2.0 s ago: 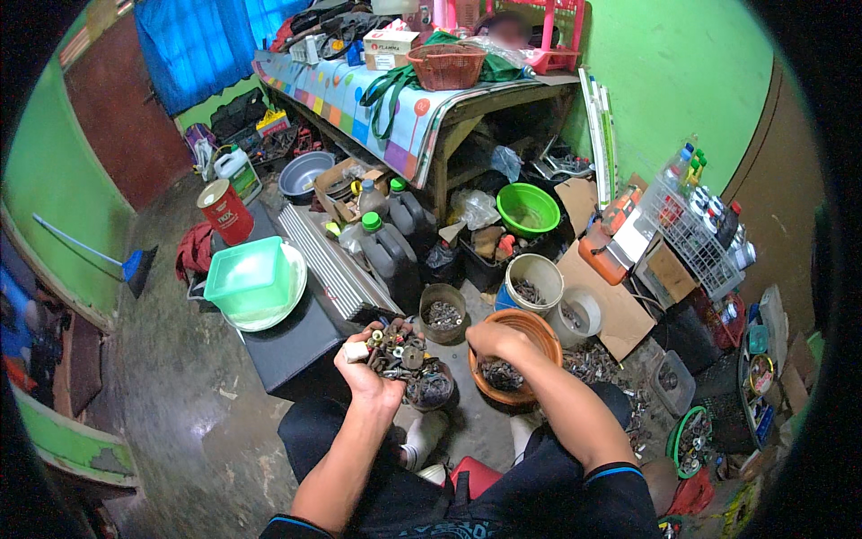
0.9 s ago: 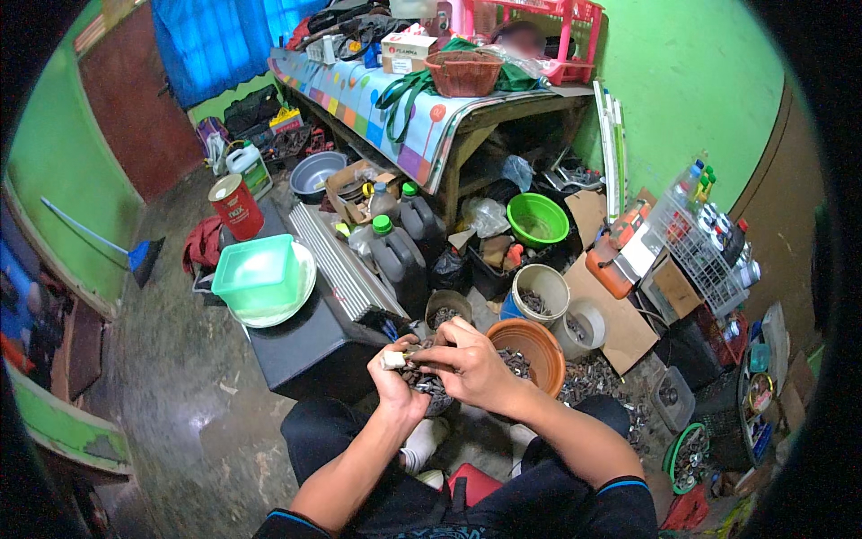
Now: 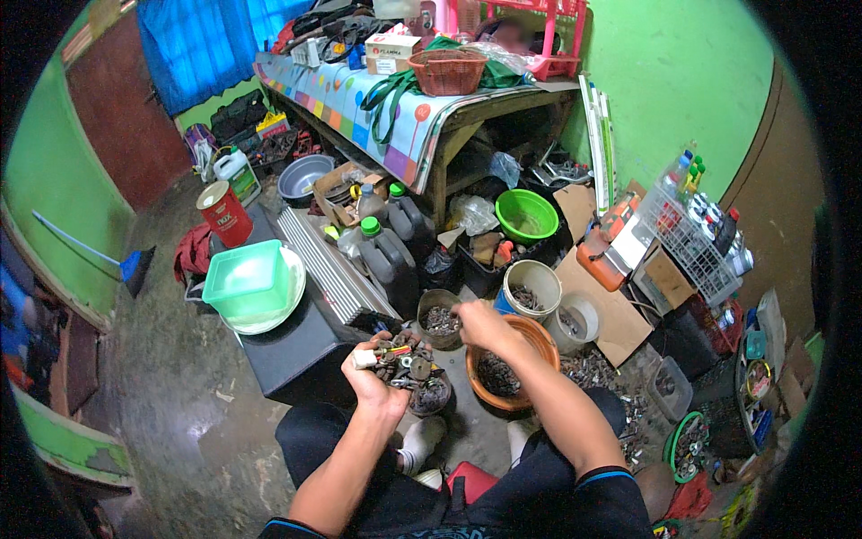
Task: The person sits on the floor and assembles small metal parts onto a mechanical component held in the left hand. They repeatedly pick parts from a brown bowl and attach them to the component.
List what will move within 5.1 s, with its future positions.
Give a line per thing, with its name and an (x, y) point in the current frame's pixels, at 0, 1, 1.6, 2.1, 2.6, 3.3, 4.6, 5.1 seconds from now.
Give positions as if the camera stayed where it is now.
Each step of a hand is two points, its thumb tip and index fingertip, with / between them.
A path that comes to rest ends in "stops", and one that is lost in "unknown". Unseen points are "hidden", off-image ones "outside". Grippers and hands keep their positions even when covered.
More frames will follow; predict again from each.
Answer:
bunch of small metal parts with white wire connector: (401, 364) (416, 370) (407, 367) (424, 375) (431, 376) (382, 359) (350, 359) (356, 360)
left hand: (370, 343)/(388, 332) (386, 349)/(401, 344) (376, 345)/(394, 335) (399, 348)/(418, 326) (408, 355)/(427, 339) (352, 338)/(369, 326) (315, 344)/(334, 327) (320, 342)/(339, 328)
right hand: (466, 331)/(459, 320) (433, 345)/(432, 328) (469, 307)/(469, 297) (436, 361)/(427, 344) (475, 319)/(465, 314) (459, 333)/(455, 322) (429, 387)/(429, 387) (421, 382)/(424, 374)

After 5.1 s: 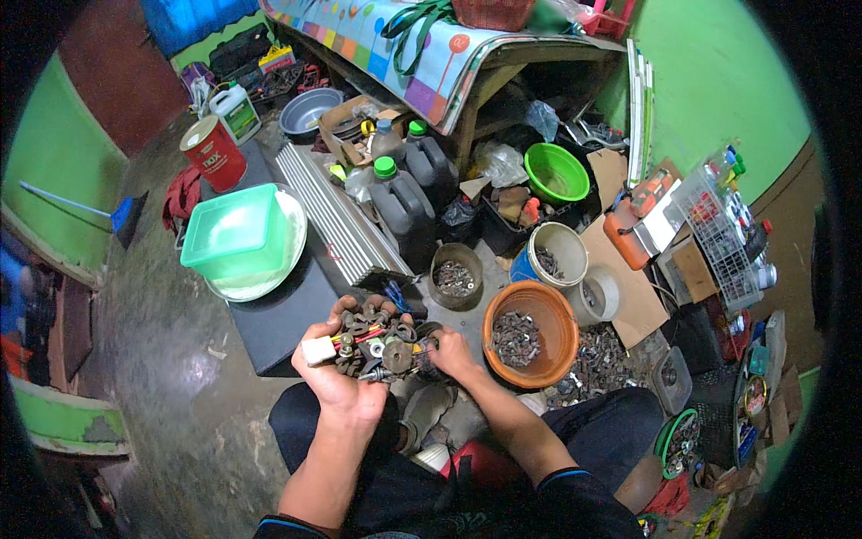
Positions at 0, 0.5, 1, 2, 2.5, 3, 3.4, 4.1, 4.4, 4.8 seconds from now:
bunch of small metal parts with white wire connector: (373, 345) (423, 342) (460, 380) (426, 351) (452, 372) (454, 366) (422, 348) (447, 361) (456, 367) (460, 371)
left hand: (326, 322)/(352, 302) (383, 319)/(405, 299) (447, 340)/(465, 328) (396, 323)/(413, 307) (433, 332)/(447, 321) (432, 334)/(447, 322) (391, 318)/(409, 305) (418, 331)/(437, 310) (433, 348)/(460, 304) (440, 356)/(473, 312)
right hand: (432, 345)/(435, 337) (494, 264)/(492, 247) (479, 383)/(477, 361) (491, 276)/(493, 261) (471, 376)/(465, 353) (498, 313)/(505, 297) (492, 324)/(495, 311) (484, 347)/(481, 331) (501, 344)/(493, 322) (493, 355)/(482, 333)

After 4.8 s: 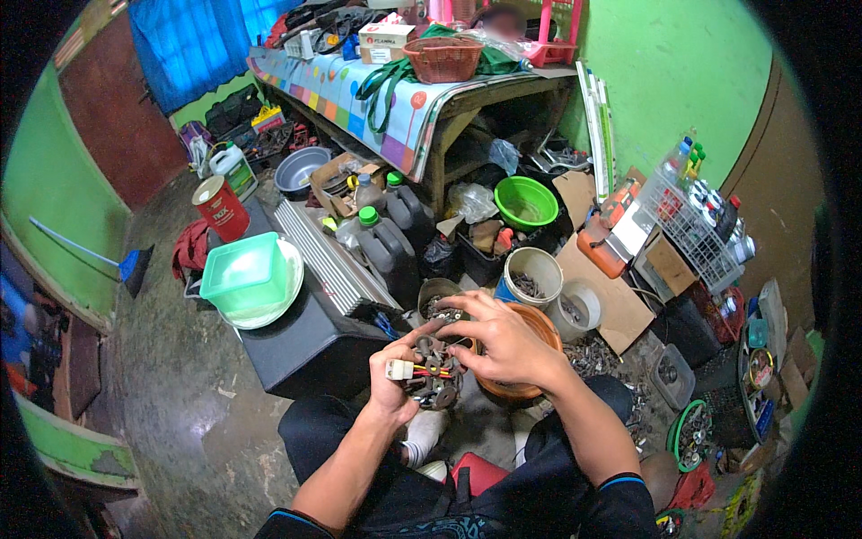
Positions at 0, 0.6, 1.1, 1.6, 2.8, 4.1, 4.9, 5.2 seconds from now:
bunch of small metal parts with white wire connector: (434, 371) (414, 370) (400, 367) (413, 370) (411, 359) (430, 371) (436, 378) (436, 377)
left hand: (413, 357)/(441, 322) (396, 343)/(431, 317) (375, 340)/(415, 309) (392, 350)/(427, 305) (377, 328)/(406, 318) (413, 329)/(442, 329) (431, 337)/(445, 337) (425, 334)/(440, 334)
right hand: (458, 353)/(447, 336) (486, 332)/(487, 327) (444, 325)/(441, 317) (444, 344)/(436, 347) (455, 336)/(453, 321) (463, 381)/(447, 365) (460, 372)/(461, 360) (450, 357)/(448, 344)

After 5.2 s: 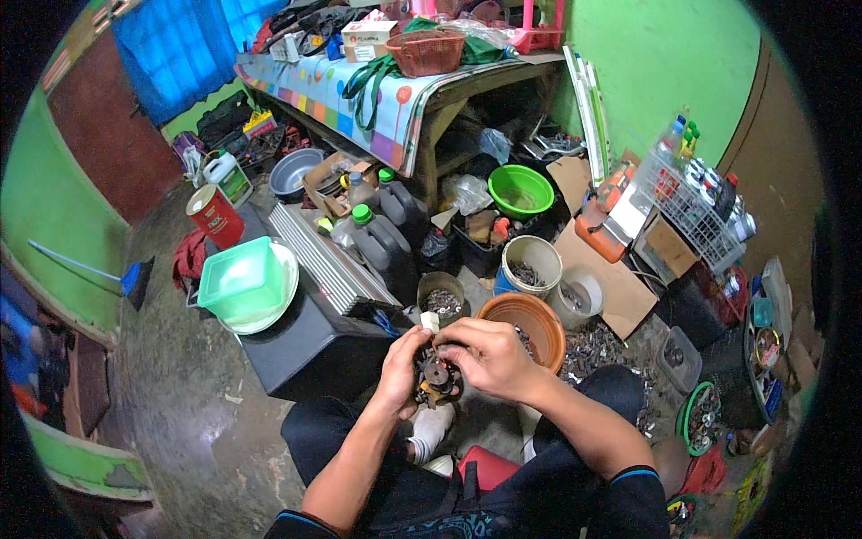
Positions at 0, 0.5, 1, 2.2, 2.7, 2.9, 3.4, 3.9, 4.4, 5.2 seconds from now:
bunch of small metal parts with white wire connector: (434, 372) (397, 349) (414, 362) (391, 349) (424, 362) (431, 368) (437, 375) (419, 363) (376, 349) (380, 349)
small rusty metal piece: hidden hidden hidden hidden hidden hidden hidden (478, 298) (481, 320) (486, 295)
left hand: (420, 330)/(436, 328) (369, 321)/(405, 301) (389, 346)/(429, 319) (366, 320)/(391, 311) (401, 334)/(432, 312) (406, 345)/(437, 315) (415, 347)/(449, 332) (390, 337)/(426, 317) (352, 326)/(376, 308) (357, 326)/(380, 310)
right hand: (444, 352)/(442, 338) (469, 320)/(472, 312) (468, 322)/(466, 304) (544, 339)/(544, 331) (531, 323)/(531, 310) (506, 347)/(508, 329) (476, 371)/(467, 342) (486, 318)/(487, 305) (480, 329)/(480, 320) (485, 305)/(483, 293)

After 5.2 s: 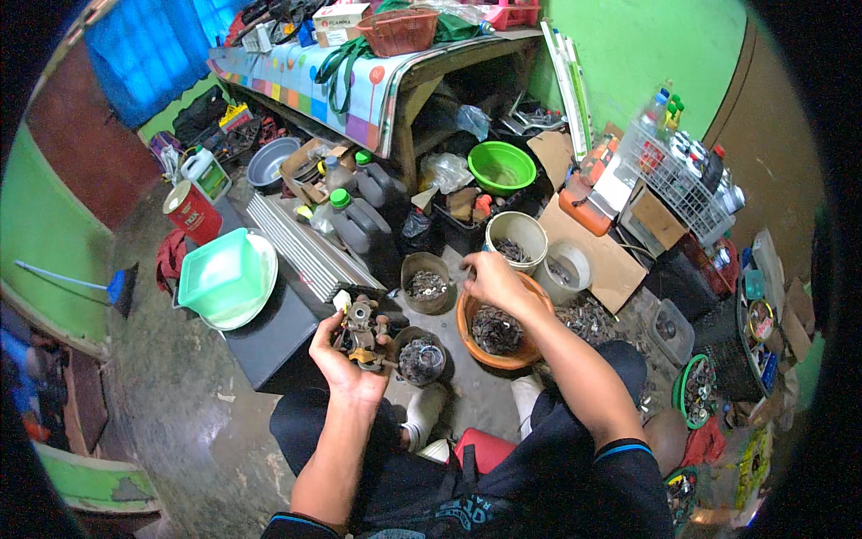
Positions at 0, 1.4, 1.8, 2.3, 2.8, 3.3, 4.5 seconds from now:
bunch of small metal parts with white wire connector: (362, 336) (420, 364) (386, 356) (393, 346) (392, 345) (421, 356) (400, 342)
small dark metal bracket: hidden hidden (508, 295) (519, 288) (529, 306) hidden hidden
left hand: (336, 314)/(359, 296) (402, 341)/(424, 309) (368, 334)/(403, 307) (368, 319)/(397, 309) (369, 315)/(392, 311) (407, 326)/(414, 313) (377, 317)/(405, 304)
right hand: (469, 283)/(466, 272) (457, 354)/(445, 326) (500, 311)/(502, 286) (522, 306)/(518, 283) (539, 314)/(533, 299) (464, 349)/(456, 322) (539, 316)/(537, 308)

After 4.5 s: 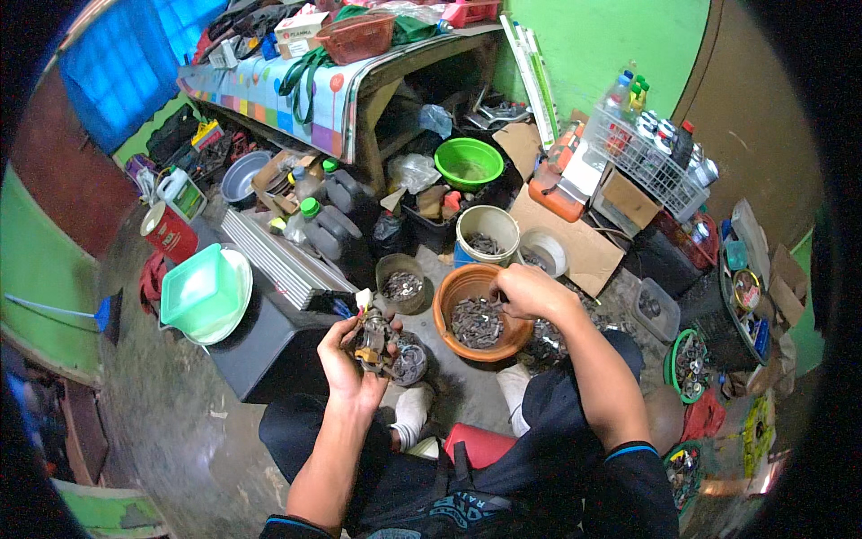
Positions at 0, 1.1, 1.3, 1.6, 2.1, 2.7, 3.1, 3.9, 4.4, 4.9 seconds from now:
bunch of small metal parts with white wire connector: (373, 341) (360, 341) (361, 341) (365, 340) (374, 342) (370, 344) (373, 341) (406, 350) stops
left hand: (349, 318)/(376, 304) (336, 323)/(362, 307) (334, 320)/(361, 308) (343, 313)/(367, 309) (353, 312)/(375, 310) (349, 315)/(373, 312) (354, 312)/(376, 309) (388, 319)/(402, 310) (389, 325)/(408, 321) (387, 323)/(409, 321)
right hand: (513, 305)/(510, 297) (514, 310)/(511, 303) (517, 313)/(514, 306) (493, 333)/(493, 333) (523, 316)/(520, 307) (516, 304)/(512, 297) (504, 324)/(498, 315) (438, 355)/(428, 326) (436, 347)/(404, 333) (428, 346)/(404, 324)

